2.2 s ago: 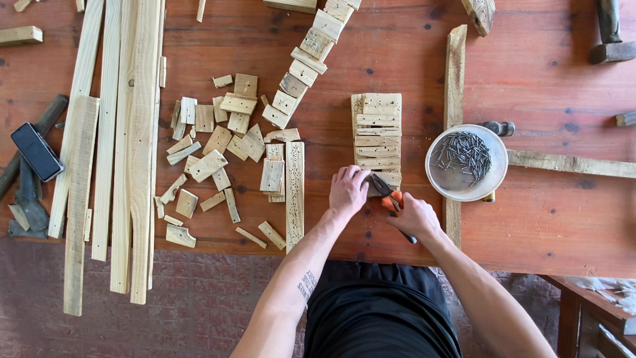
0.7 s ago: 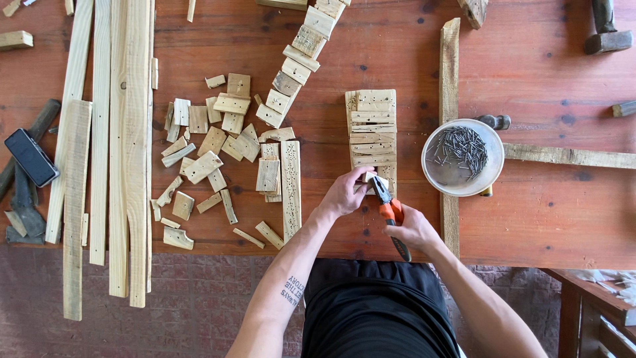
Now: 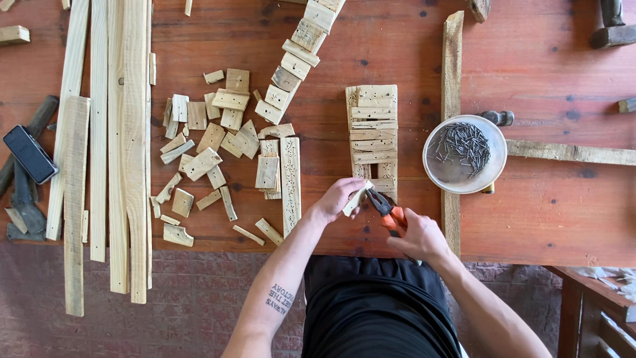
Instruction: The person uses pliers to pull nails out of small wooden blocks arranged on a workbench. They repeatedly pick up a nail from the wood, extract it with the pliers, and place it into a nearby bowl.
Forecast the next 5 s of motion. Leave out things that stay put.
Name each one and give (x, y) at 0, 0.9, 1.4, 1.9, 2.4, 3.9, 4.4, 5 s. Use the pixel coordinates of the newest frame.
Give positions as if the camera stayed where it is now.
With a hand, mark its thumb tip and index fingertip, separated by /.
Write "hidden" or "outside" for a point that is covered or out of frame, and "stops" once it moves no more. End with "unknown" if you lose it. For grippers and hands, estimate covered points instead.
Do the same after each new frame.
orange-handled pliers: (392, 217) (397, 218) (441, 213) (461, 203) (459, 202) (398, 184) stops
small wooden slat: (357, 199) (360, 193) (367, 166) (377, 169) stops
left hand: (364, 181)/(369, 188) (370, 180)/(372, 187) (368, 160)/(360, 150) (362, 177)/(351, 161) (358, 178)/(349, 163) (394, 184)/(399, 190) (396, 186)/(390, 188) (397, 184)/(391, 191)
right hand: (386, 243)/(404, 228) (392, 242)/(406, 231) (430, 235)/(442, 229) (451, 212)/(455, 216) (458, 220)/(458, 217) (399, 199)/(400, 202) (399, 193)/(400, 192) (380, 211)/(409, 183)

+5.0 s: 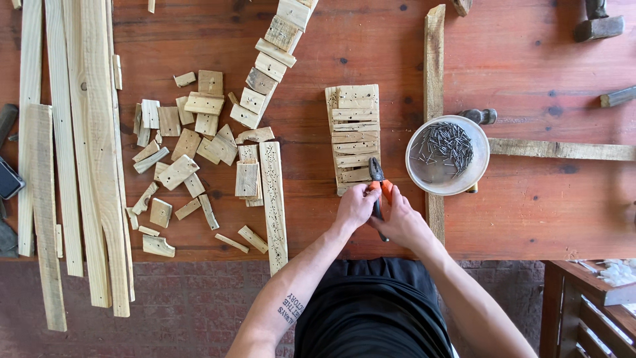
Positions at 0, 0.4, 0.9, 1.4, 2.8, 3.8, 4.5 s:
orange-handled pliers: (379, 188) (380, 187) (385, 183) (386, 191) (381, 157) (391, 153) (383, 166)
left hand: (380, 189)/(375, 195) (376, 185)/(372, 196) (359, 187)/(361, 167) (357, 189)/(360, 166) (379, 167)/(381, 155) (363, 192)/(359, 169) (357, 186)/(359, 167)
right hand: (364, 219)/(392, 188) (368, 211)/(394, 194) (377, 201)/(402, 191) (375, 209)/(395, 205) (385, 147)/(384, 147) (389, 144)/(412, 143) (371, 165)/(391, 160)

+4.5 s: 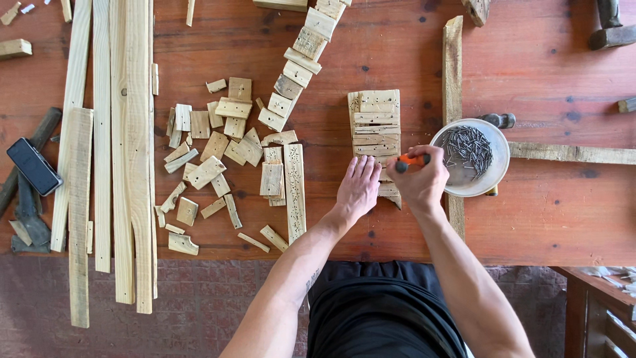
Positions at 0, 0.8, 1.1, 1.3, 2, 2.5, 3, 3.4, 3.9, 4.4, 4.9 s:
orange-handled pliers: (406, 161) (411, 155) (400, 158) (400, 156) (410, 157) (409, 152) (408, 147) (409, 152) (435, 143) (496, 177) (501, 178)
left hand: (377, 185)/(379, 166) (376, 186)/(379, 165) (379, 178)/(372, 155) (384, 175)/(385, 161) (397, 162)/(396, 153) (392, 157)/(399, 145) (377, 189)/(377, 166) (368, 189)/(376, 168) (369, 187)/(376, 168) (401, 213)/(402, 213) (387, 226)/(389, 226)
right hand: (394, 161)/(414, 155) (427, 158)/(433, 145) (425, 160)/(428, 150) (424, 158)/(428, 147) (421, 159)/(427, 148) (383, 154)/(422, 128) (390, 144)/(418, 139) (391, 154)/(416, 142) (412, 145)/(453, 128) (529, 193)/(551, 185) (528, 181)/(553, 184)

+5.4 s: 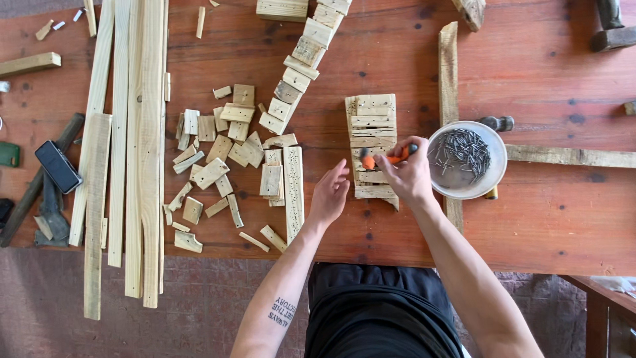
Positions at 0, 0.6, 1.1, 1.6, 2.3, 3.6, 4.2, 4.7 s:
orange-handled pliers: (384, 158) (366, 153) (362, 152) (361, 161) (366, 168) (375, 164) (360, 178) (381, 163)
left hand: (346, 183)/(346, 162) (352, 179)/(352, 150) (350, 179)/(349, 166) (360, 178)/(360, 168) (359, 178)/(361, 166) (364, 176)/(363, 165) (362, 179)/(363, 166) (367, 175)/(364, 165)
right hand: (378, 157)/(403, 148) (345, 160)/(375, 146) (345, 152)/(365, 142) (347, 165)/(362, 153) (351, 172)/(374, 163) (371, 161)/(393, 157) (355, 189)/(369, 176) (375, 163)/(395, 156)

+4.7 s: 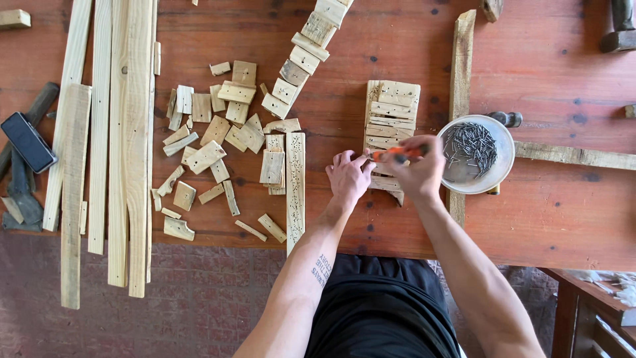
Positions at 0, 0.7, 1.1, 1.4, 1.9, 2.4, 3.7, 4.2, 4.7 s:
orange-handled pliers: (394, 154) (427, 138) (423, 162) (422, 172) (492, 175) (513, 189) (415, 199) (418, 206) (417, 187)
small wooden slat: (381, 156) (377, 139) (368, 159) (365, 159) (377, 157) (380, 158) (380, 158) (385, 151) (392, 159)
left hand: (371, 165)/(368, 154) (371, 165)/(365, 152) (364, 160)/(366, 168) (372, 159)/(371, 162) (375, 161)/(377, 167) (404, 186)/(401, 186) (417, 205)/(418, 201) (375, 163)/(382, 148) (382, 173)/(387, 160)
right hand: (388, 154)/(409, 147) (428, 133)/(466, 124) (441, 155)/(471, 154) (453, 166)/(475, 167) (537, 183)/(556, 187) (550, 204)/(572, 212) (408, 232)/(423, 205) (410, 235)/(424, 213) (426, 207)/(427, 191)

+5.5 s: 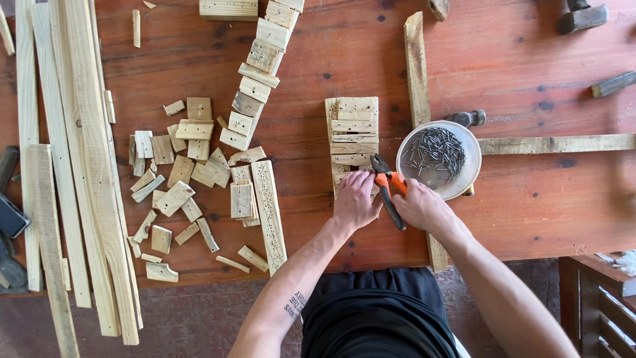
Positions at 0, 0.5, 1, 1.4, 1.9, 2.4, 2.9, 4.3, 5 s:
orange-handled pliers: (389, 181) (390, 169) (407, 168) (390, 165) (394, 164) (398, 171) (392, 170) (442, 190) (367, 171)
left hand: (381, 195)/(375, 176) (381, 189)/(375, 174) (385, 191)/(368, 162) (384, 192)/(367, 162) (384, 192)/(368, 163) (384, 193)/(368, 163) (383, 192)/(367, 162) (374, 193)/(362, 167) (364, 189)/(350, 167)
right hand: (396, 198)/(405, 186) (375, 192)/(404, 190) (378, 175)/(405, 173) (399, 180)/(410, 169) (409, 178)/(412, 166) (386, 177)/(405, 182) (397, 193)/(417, 180) (451, 208)/(454, 194) (380, 183)/(388, 167)

